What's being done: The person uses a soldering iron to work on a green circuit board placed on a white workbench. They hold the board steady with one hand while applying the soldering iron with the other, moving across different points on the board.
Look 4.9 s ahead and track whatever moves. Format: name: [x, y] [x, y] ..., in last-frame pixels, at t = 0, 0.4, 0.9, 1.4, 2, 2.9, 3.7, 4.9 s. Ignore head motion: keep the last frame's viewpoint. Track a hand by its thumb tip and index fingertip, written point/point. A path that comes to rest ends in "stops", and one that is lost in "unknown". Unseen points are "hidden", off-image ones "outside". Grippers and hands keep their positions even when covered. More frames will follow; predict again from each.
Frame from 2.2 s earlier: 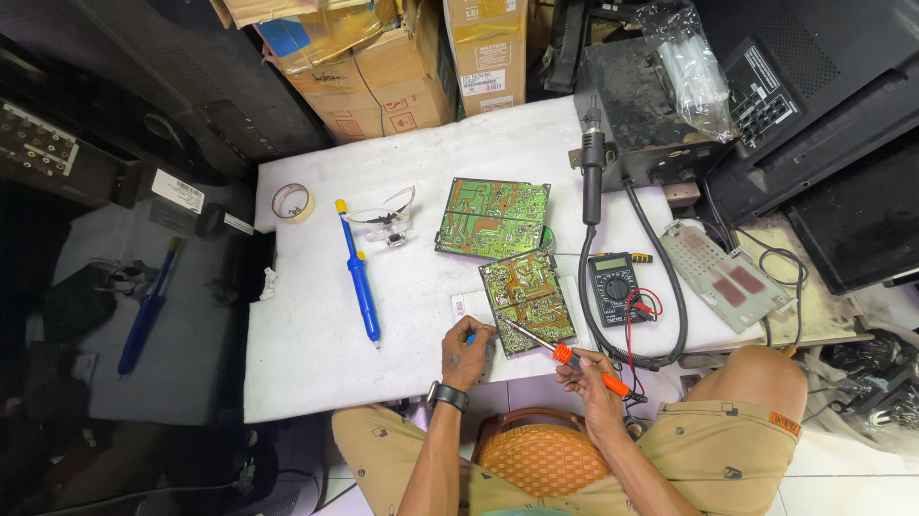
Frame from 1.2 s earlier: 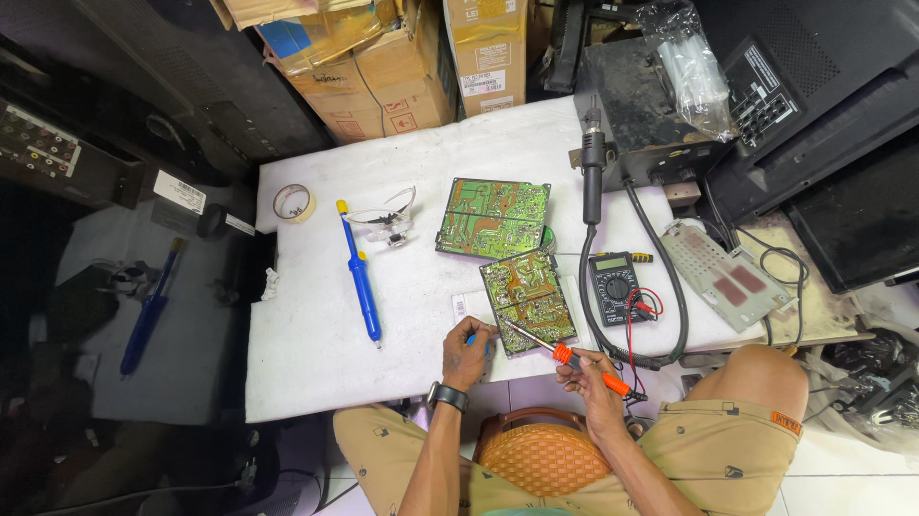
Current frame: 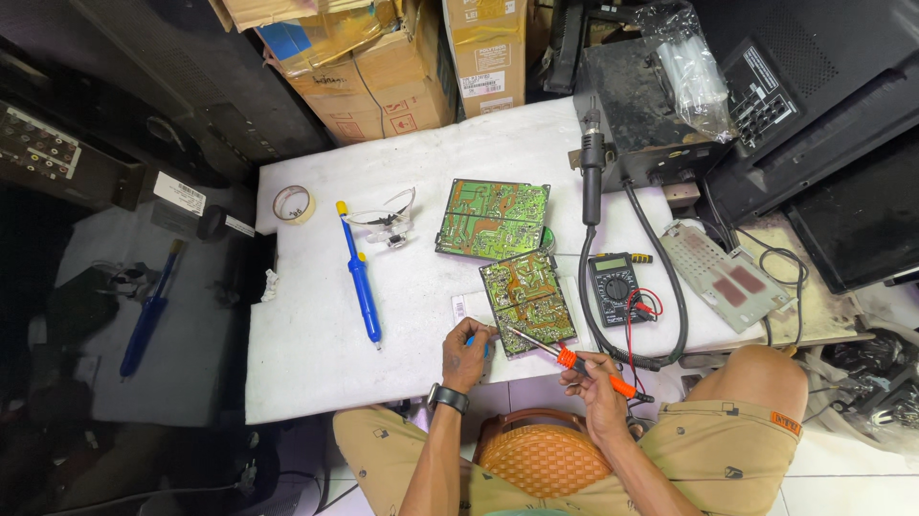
orange-handled soldering iron: [577, 364] [586, 367] [587, 366] [580, 359] [572, 344] stops
left hand: [485, 331]/[487, 339] [484, 331]/[486, 340] [485, 331]/[489, 339] [482, 318]/[487, 323] [482, 319]/[482, 304] [487, 324]/[489, 305] stops
right hand: [589, 364]/[579, 357] [598, 367]/[587, 361] [589, 373]/[589, 360] [579, 368]/[581, 352] [571, 351]/[572, 336] stops

